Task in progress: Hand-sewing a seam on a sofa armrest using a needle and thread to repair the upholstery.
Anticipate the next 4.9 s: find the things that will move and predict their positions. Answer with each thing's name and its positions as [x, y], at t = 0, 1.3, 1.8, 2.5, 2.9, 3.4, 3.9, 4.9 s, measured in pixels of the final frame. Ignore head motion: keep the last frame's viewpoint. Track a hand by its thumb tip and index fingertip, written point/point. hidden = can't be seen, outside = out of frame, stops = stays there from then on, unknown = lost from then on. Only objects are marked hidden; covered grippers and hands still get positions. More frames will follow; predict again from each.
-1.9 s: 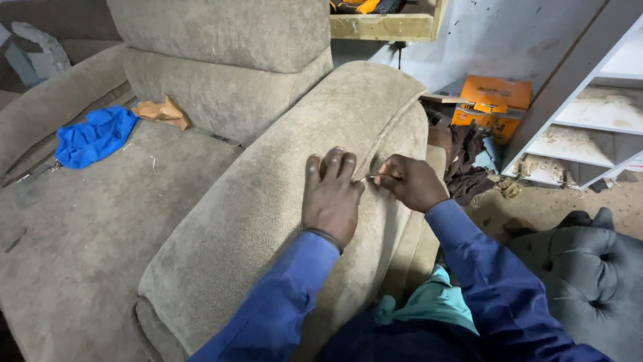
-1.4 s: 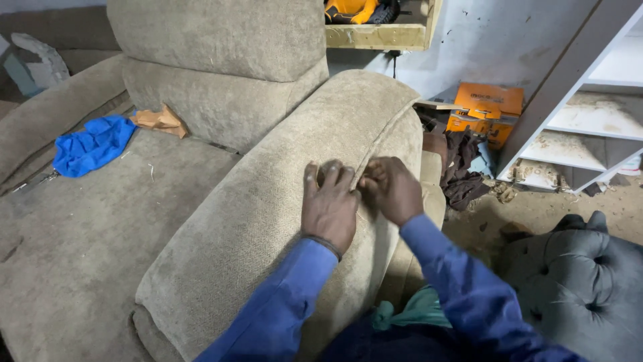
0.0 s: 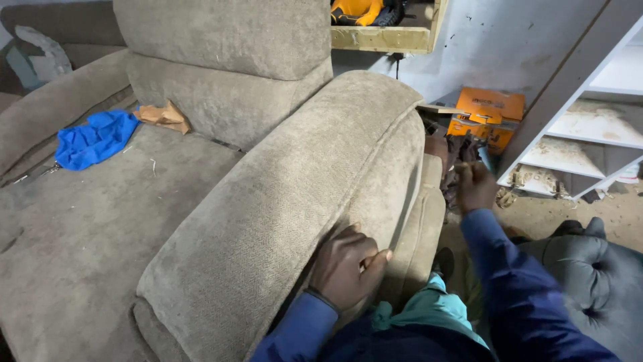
curved needle with thread: [468, 164] [388, 218] [384, 191] [370, 180] [367, 182] [365, 185] stops
left hand: [387, 253]/[361, 268] [384, 223]/[390, 208] [369, 234]/[361, 240] stops
right hand: [466, 165]/[459, 168] [389, 223]/[384, 217] [394, 189]/[390, 185] [375, 181]/[373, 179] [373, 180]/[369, 181] [369, 191]/[371, 185] [369, 187]/[377, 184] [362, 190]/[368, 186]

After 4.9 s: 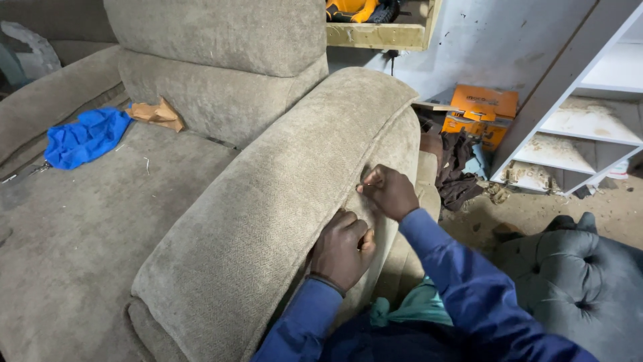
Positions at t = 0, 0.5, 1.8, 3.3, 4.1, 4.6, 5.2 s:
curved needle with thread: [361, 185] [359, 187] [353, 189] [363, 185] [356, 176] [344, 204] [432, 142]
left hand: [370, 232]/[359, 241] [370, 232]/[359, 240] [388, 254]/[383, 246] [339, 188]/[346, 179] [348, 193]/[351, 196] [344, 213]/[340, 205] [382, 234]/[366, 230]
right hand: [360, 188]/[365, 184] [360, 189]/[368, 186] [355, 192]/[361, 191] [363, 184]/[370, 185] [356, 175]/[366, 180] [341, 222]/[343, 210] [442, 144]/[436, 145]

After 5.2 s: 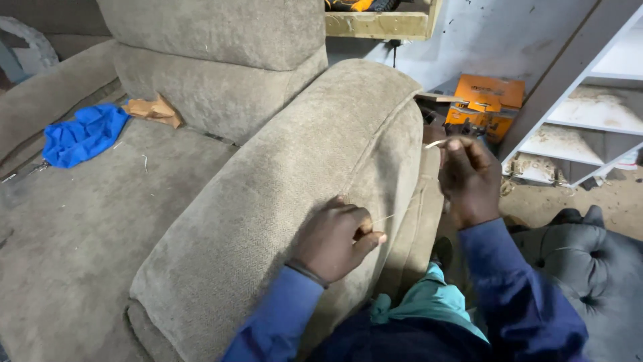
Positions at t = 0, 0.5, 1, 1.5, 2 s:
curved needle with thread: [436, 143] [427, 180] [366, 189] [362, 187] [354, 193]
left hand: [383, 240]/[366, 235] [349, 222]/[327, 236] [343, 237]/[327, 244] [345, 239]/[329, 245] [340, 251]/[329, 250]
right hand: [446, 144]/[439, 145] [426, 179]/[423, 179] [379, 186]/[375, 185] [377, 187]/[372, 187] [362, 186]/[361, 197]

